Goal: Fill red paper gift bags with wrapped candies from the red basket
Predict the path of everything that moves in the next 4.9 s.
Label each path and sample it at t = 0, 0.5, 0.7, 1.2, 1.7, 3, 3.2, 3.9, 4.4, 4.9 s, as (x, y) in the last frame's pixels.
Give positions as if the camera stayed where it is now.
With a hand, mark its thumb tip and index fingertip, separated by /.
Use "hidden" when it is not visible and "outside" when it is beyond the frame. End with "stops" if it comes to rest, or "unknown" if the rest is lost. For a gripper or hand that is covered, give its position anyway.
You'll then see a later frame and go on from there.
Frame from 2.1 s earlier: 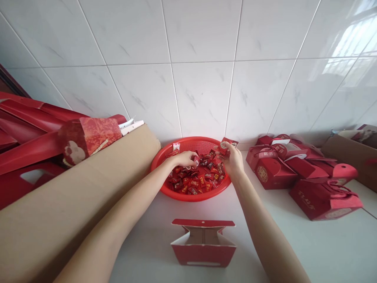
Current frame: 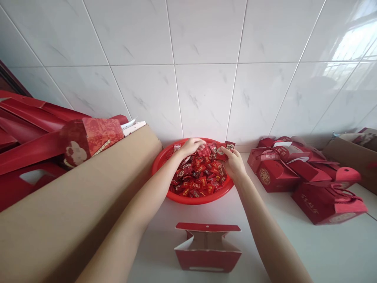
handful of wrapped candies: (226, 150) (226, 150) (225, 150) (229, 147) (242, 148) (244, 148) (243, 149) (245, 147) (244, 150) (247, 157)
red-orange wrapped candy: hidden hidden hidden hidden hidden hidden hidden hidden (203, 171) (193, 228)
left hand: (207, 144)/(207, 147) (196, 168)/(203, 166) (197, 170)/(199, 167) (207, 154)/(210, 152) (205, 173)/(208, 175) (212, 165)/(205, 171) unknown
right hand: (218, 145)/(221, 148) (219, 146)/(222, 148) (219, 146)/(222, 148) (225, 140)/(228, 143) (237, 141)/(239, 145) (240, 140)/(244, 146) (238, 142)/(243, 146) (241, 140)/(243, 144) (239, 142)/(243, 148) (240, 148)/(241, 151)

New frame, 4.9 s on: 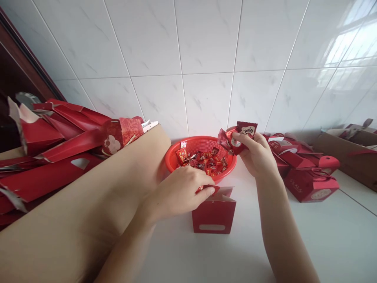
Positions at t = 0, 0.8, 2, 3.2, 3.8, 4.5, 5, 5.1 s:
red paper gift bag with window: (214, 211) (214, 211) (213, 203) (211, 207) (211, 205) (212, 206) (213, 192) (218, 191)
handful of wrapped candies: (237, 138) (239, 137) (225, 150) (206, 185) (211, 169) hidden hidden hidden
red-orange wrapped candy: (202, 188) (216, 188) hidden hidden hidden hidden hidden hidden
left hand: (214, 189)/(216, 197) (221, 192)/(232, 186) (207, 196)/(211, 182) (202, 197)/(208, 185) (203, 197)/(211, 178) (203, 193)/(213, 180) (203, 174)/(207, 169) (203, 170)/(208, 167)
right hand: (232, 132)/(233, 135) (235, 131)/(235, 135) (221, 148)/(220, 151) (209, 183)/(206, 192) (208, 167)/(214, 173) (210, 182)/(203, 189) (226, 188)/(213, 165) (231, 186)/(216, 169)

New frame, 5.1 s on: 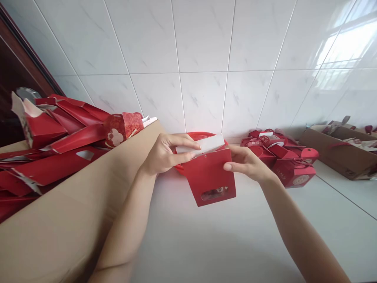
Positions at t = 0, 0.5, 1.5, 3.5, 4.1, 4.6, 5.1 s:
red paper gift bag with window: (210, 172) (208, 175) (214, 187) (329, 168) stops
red paper gift bag with window: hidden hidden hidden hidden hidden (196, 167) (216, 199)
left hand: (198, 156)/(202, 153) (202, 152)/(204, 150) (209, 168)/(206, 161) unknown
right hand: (221, 167)/(209, 155) (220, 163)/(211, 159) (224, 161)/(220, 153) (309, 140)/(317, 134) (225, 169)/(221, 166) (233, 142)/(224, 144) (213, 161)/(205, 153)

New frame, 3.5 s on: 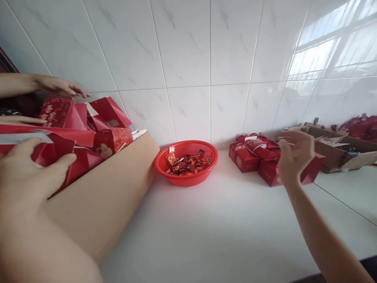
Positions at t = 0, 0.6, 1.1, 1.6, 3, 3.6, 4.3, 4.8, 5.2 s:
red paper gift bag with window: hidden hidden (185, 174) (207, 203) (195, 198) stops
right hand: (280, 141)/(285, 135) (214, 173)/(210, 171) (217, 148)/(210, 150) (200, 166)/(193, 160) (206, 158)/(202, 160) (189, 151)/(192, 153) (195, 148)/(196, 150) stops

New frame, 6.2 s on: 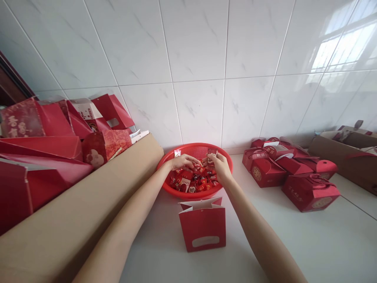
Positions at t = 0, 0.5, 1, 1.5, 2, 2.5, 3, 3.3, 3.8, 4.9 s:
handful of wrapped candies: (210, 157) (211, 156) (210, 156) (209, 156) (210, 156) (209, 158) (210, 158) (209, 158) (214, 158) (217, 156)
left hand: (196, 169)/(200, 165) (197, 165)/(199, 155) (207, 161)/(205, 160) (184, 186)/(182, 180) (187, 188)/(189, 183) (196, 170)/(196, 163) (194, 163)/(193, 158) (194, 166)/(194, 161) (182, 161)/(186, 158) unknown
right hand: (208, 154)/(208, 157) (208, 154)/(209, 156) (206, 153)/(209, 155) (205, 155)/(210, 158) (206, 155)/(211, 157) (207, 155)/(212, 157) (208, 154)/(209, 155) (205, 154)/(208, 156) (209, 153)/(212, 154) (215, 153)/(216, 153)

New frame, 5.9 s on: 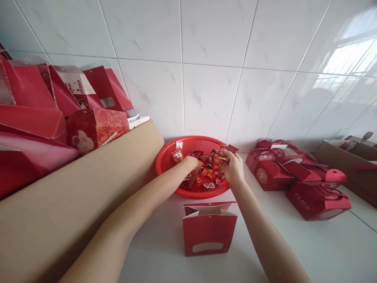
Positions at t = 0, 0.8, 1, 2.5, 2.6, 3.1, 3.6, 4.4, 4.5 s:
left hand: (195, 187)/(195, 177) (203, 175)/(208, 170) (205, 178)/(209, 170) (205, 179)/(209, 174) (205, 176)/(209, 171) (203, 178)/(210, 176) (211, 178)/(211, 175) (217, 151)/(211, 149) (217, 151)/(211, 150)
right hand: (224, 150)/(225, 150) (223, 150)/(224, 150) (223, 151)/(224, 151) (223, 150)/(225, 151) (223, 150)/(224, 150) (222, 150)/(224, 151) (222, 150)/(224, 150) (212, 154)/(216, 152) (211, 154)/(215, 152)

